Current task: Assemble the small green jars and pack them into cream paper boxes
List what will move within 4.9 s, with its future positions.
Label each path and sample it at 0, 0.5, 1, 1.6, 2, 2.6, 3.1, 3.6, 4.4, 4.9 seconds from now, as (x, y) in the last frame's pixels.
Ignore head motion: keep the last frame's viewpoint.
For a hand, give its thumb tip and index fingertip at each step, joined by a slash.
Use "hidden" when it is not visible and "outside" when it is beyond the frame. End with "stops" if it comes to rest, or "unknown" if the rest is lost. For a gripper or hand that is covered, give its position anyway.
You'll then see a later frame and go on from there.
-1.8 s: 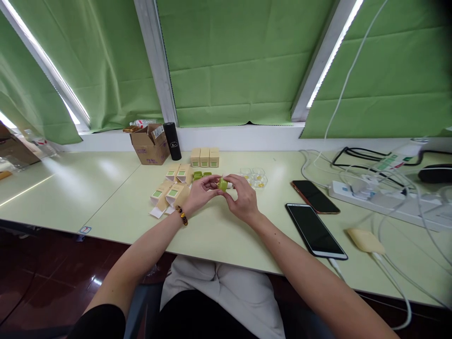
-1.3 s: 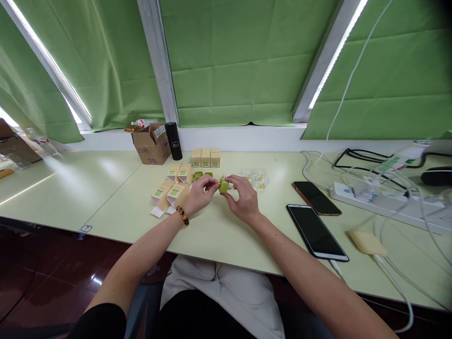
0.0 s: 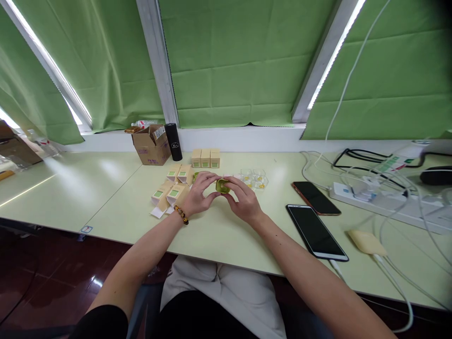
green jar lid: (222, 186) (222, 187) (222, 186) (222, 186) (222, 185) (218, 187) (217, 182) (214, 180) stops
left hand: (220, 192)/(223, 178) (220, 192)/(223, 179) (219, 192)/(223, 178) (220, 191)/(222, 179) (218, 186)/(217, 182) (210, 178)/(214, 187) (220, 189)/(218, 176) (217, 188)/(212, 174) stops
right hand: (225, 192)/(222, 185) (225, 193)/(219, 186) (225, 193)/(219, 189) (224, 193)/(220, 183) (222, 193)/(224, 176) (221, 193)/(222, 182) (228, 187)/(227, 177) (242, 186)/(238, 181) (241, 176)/(236, 178) (230, 183)/(232, 177)

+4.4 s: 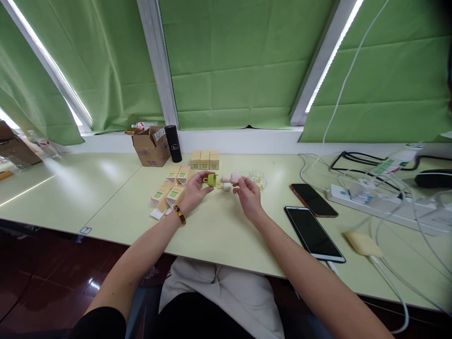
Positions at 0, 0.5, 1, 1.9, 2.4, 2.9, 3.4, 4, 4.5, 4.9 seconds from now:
green jar lid: (212, 180) (213, 181) (215, 183) (219, 188) (218, 184) (218, 187) (217, 186) (217, 184) (216, 187) (214, 188)
small white cylindrical insert: (235, 178) (229, 183) (226, 184) (227, 189) (224, 188) (222, 190) stops
left hand: (216, 188)/(212, 174) (216, 190)/(213, 175) (218, 192)/(215, 177) (221, 194)/(219, 181) (224, 191)/(222, 177) (223, 186)/(228, 185) (223, 187)/(228, 184) (224, 187)/(224, 181) (226, 192)/(226, 182) (224, 188)/(227, 185)
right hand: (240, 178)/(235, 180) (230, 185)/(231, 179) (225, 184)/(227, 180) (225, 185)/(223, 184) (223, 187)/(229, 185) (221, 192)/(220, 183) (222, 193)/(219, 182) stops

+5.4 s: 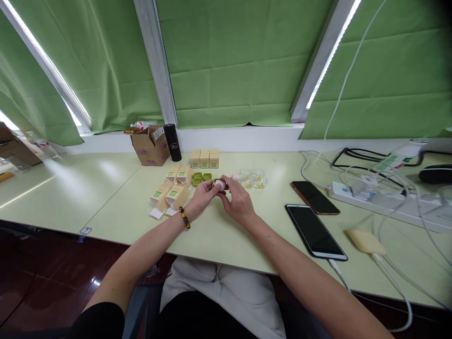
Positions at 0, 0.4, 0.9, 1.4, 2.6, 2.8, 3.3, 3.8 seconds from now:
green jar lid: (220, 185) (224, 186) (223, 188) (223, 187) (207, 171) (208, 172) (208, 174) (213, 178)
small white cylindrical insert: (220, 186) (219, 185) (221, 189) (223, 194) (210, 176) (210, 176) (213, 177) (216, 183)
small clear jar: hidden hidden hidden hidden (237, 179) (234, 181) (226, 187) (222, 192)
left hand: (222, 184)/(225, 185) (218, 181)/(225, 188) (218, 187)/(222, 179) (220, 192)/(225, 180) (206, 175)/(206, 172) (206, 176)/(206, 171) (209, 180)/(207, 169) (212, 183)/(214, 171)
right hand: (220, 191)/(220, 177) (222, 191)/(228, 177) (219, 191)/(230, 174) (226, 185)/(228, 172) (241, 177)/(240, 180) (239, 178)/(239, 181) (221, 190)/(226, 178) (224, 184)/(223, 182)

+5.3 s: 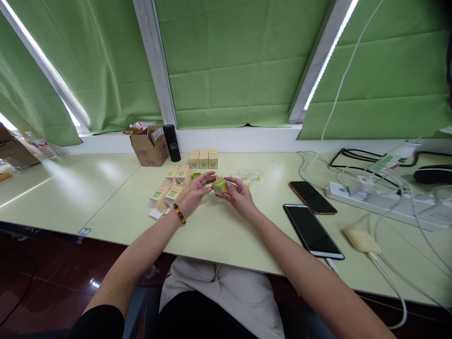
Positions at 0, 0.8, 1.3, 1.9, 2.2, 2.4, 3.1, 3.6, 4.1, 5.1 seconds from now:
green jar lid: (220, 185) (220, 181) (224, 182) (216, 189) (217, 192) stops
small clear jar: (220, 190) (220, 188) (228, 188) (216, 194) (217, 197) stops
cream paper box: (174, 193) (174, 193) (174, 193) (174, 193) (174, 193) (174, 193) (178, 193) (190, 181) (220, 175) (218, 195)
left hand: (214, 189)/(214, 173) (219, 185)/(215, 176) (219, 189)/(219, 173) (223, 196)/(217, 188) (223, 199)/(218, 192) (224, 197)/(217, 188) (185, 200)/(175, 188) (187, 190)/(184, 181) (224, 187)/(219, 173) (209, 192)/(210, 193)
right hand: (227, 182)/(225, 180) (225, 186)/(226, 180) (232, 181)/(224, 181) (232, 181)/(236, 181) (229, 184)/(232, 182) (231, 183)/(233, 182) (233, 179)/(234, 181) (229, 182)/(229, 179) (229, 181)/(225, 171) (226, 193)/(231, 178)

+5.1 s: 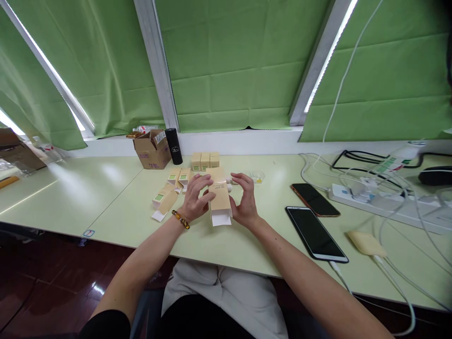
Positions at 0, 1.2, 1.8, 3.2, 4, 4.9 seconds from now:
cream paper box: (220, 198) (222, 179) stops
left hand: (210, 195)/(212, 195) (216, 188)/(210, 173) (217, 188)/(216, 180) (217, 191)/(214, 176) (217, 191)/(214, 178) (218, 189)/(213, 181)
right hand: (228, 195)/(233, 181) (229, 187)/(226, 178) (224, 191)/(225, 178) stops

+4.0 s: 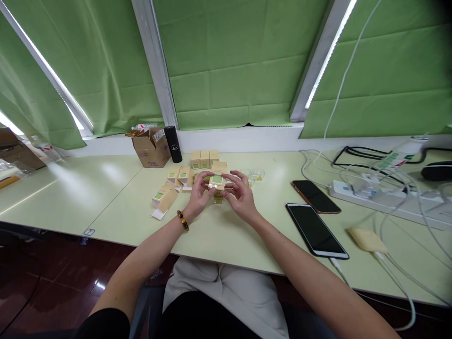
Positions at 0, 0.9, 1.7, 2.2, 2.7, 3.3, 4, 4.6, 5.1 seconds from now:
green jar lid: (218, 196) (218, 196) (218, 196) (218, 196) (230, 190) (231, 191) (233, 182) (222, 181) (221, 189)
small clear jar: (218, 201) (218, 201) (218, 201) (218, 201) (228, 195) (230, 196) (230, 186) (218, 187) (219, 194)
cream paper box: (218, 179) (218, 177) (211, 168) (204, 173) (214, 185) (216, 195) (216, 193) (218, 198) (219, 199)
left hand: (217, 188)/(213, 175) (218, 187)/(213, 178) (209, 179)/(206, 170) (205, 179)/(197, 173) (211, 193)/(208, 182) (213, 187)/(211, 188) (209, 188)/(214, 176) (213, 190)/(216, 176) (207, 194)/(216, 176)
right hand: (221, 191)/(222, 176) (223, 188)/(222, 177) (222, 198)/(216, 182) (223, 196)/(221, 184) (233, 197)/(230, 185) (234, 196)/(231, 186) (235, 185)/(236, 179) (224, 187)/(225, 179) (225, 195)/(222, 187)

